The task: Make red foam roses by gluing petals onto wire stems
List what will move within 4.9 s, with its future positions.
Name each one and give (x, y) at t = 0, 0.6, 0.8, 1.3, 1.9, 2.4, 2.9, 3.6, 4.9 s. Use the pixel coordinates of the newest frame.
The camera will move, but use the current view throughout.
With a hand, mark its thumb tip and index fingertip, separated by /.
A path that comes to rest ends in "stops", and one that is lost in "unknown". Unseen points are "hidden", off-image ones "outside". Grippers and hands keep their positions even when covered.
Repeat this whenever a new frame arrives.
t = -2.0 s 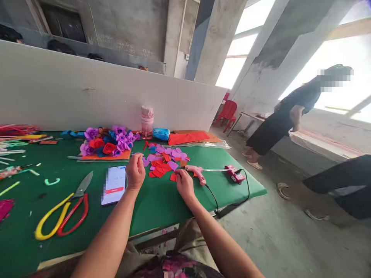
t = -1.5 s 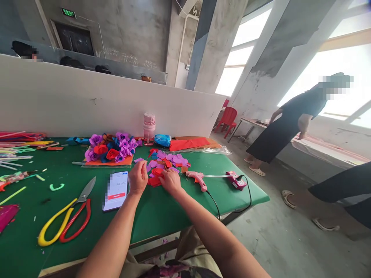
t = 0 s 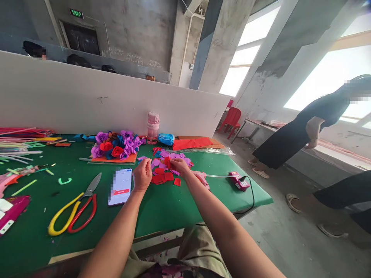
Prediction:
right hand: (170, 160)/(167, 163) (176, 164)/(174, 163) (177, 163)/(174, 162) (178, 158)/(176, 158) (165, 160)/(167, 158) (173, 154)/(173, 156) (174, 183)/(172, 185) (174, 191)/(171, 192) (174, 189)/(172, 190)

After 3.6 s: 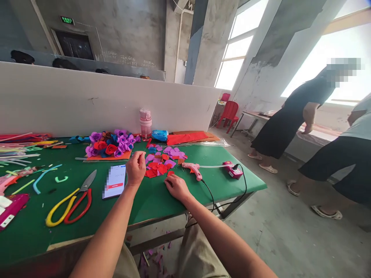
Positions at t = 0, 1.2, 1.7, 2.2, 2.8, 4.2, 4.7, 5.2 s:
wire stem with red tip: (147, 146) hidden (140, 143) (142, 153) (155, 159) hidden (158, 161) (154, 158)
red foam petal: hidden (153, 173) (149, 174) (158, 161) (163, 164) (161, 174) (163, 174) (164, 169)
right hand: (167, 183)/(165, 184) (167, 181)/(165, 182) (154, 176)/(151, 174) (163, 160)/(161, 164) (166, 164)/(166, 167) (162, 173)/(163, 170) (167, 170)/(167, 172) (172, 169)/(169, 168)

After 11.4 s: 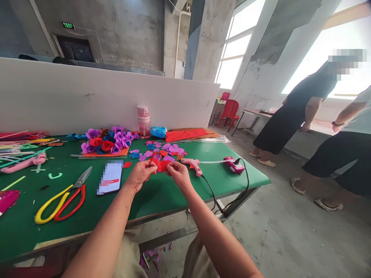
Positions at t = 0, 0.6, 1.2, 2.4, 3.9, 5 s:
pink hot glue gun: (194, 164) (194, 164) (194, 164) (187, 173) (177, 187) (179, 186)
wire stem with red tip: (151, 160) (161, 180) hidden hidden hidden hidden
red foam petal: (162, 166) (170, 187) (169, 187) (163, 192) stops
left hand: (157, 168)/(155, 170) (172, 179)/(169, 181) (170, 183)/(168, 184) (163, 187)/(163, 189) stops
right hand: (167, 166)/(167, 169) (171, 180)/(174, 183) (175, 179)/(178, 183) (187, 183)/(185, 180) (181, 198)/(183, 198) (184, 195)/(181, 192)

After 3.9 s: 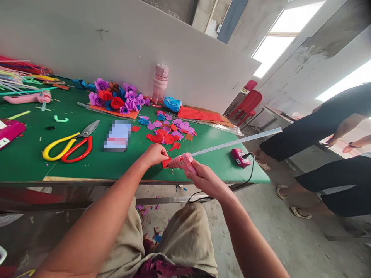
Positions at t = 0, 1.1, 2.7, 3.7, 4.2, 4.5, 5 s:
pink hot glue gun: (184, 162) (186, 161) (185, 161) (207, 150) (203, 152) stops
wire stem with red tip: hidden hidden hidden (169, 139) (165, 131) (163, 127) (160, 121)
red foam petal: (166, 163) (167, 163) (167, 162) (173, 153) (164, 137) (159, 137) (169, 134)
left hand: (167, 158)/(168, 161) (168, 158)/(167, 161) (167, 158)/(167, 161) (173, 149)/(169, 149) (165, 132)/(164, 136) (157, 135)/(156, 139) (161, 127)/(161, 132)
right hand: (187, 172)/(188, 173) (190, 171)/(187, 167) (188, 171)/(187, 171) (205, 152)/(207, 158) (169, 129)/(167, 136) (160, 136)/(161, 141) (171, 132)/(171, 135)

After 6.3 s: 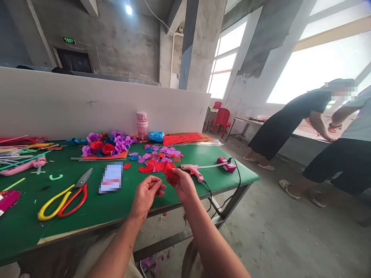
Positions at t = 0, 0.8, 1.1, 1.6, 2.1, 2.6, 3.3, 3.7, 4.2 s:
red foam petal: (170, 171) (169, 173) (169, 173) (169, 177) (168, 172) (167, 171) (165, 175) (165, 173) (161, 171)
right hand: (173, 169)/(172, 171) (173, 171)/(171, 172) (172, 171)/(170, 172) (171, 172)/(170, 174) (171, 172)/(169, 174) (162, 179)/(163, 173) (163, 185)/(163, 175) (165, 184)/(165, 175) (164, 185)/(165, 187)

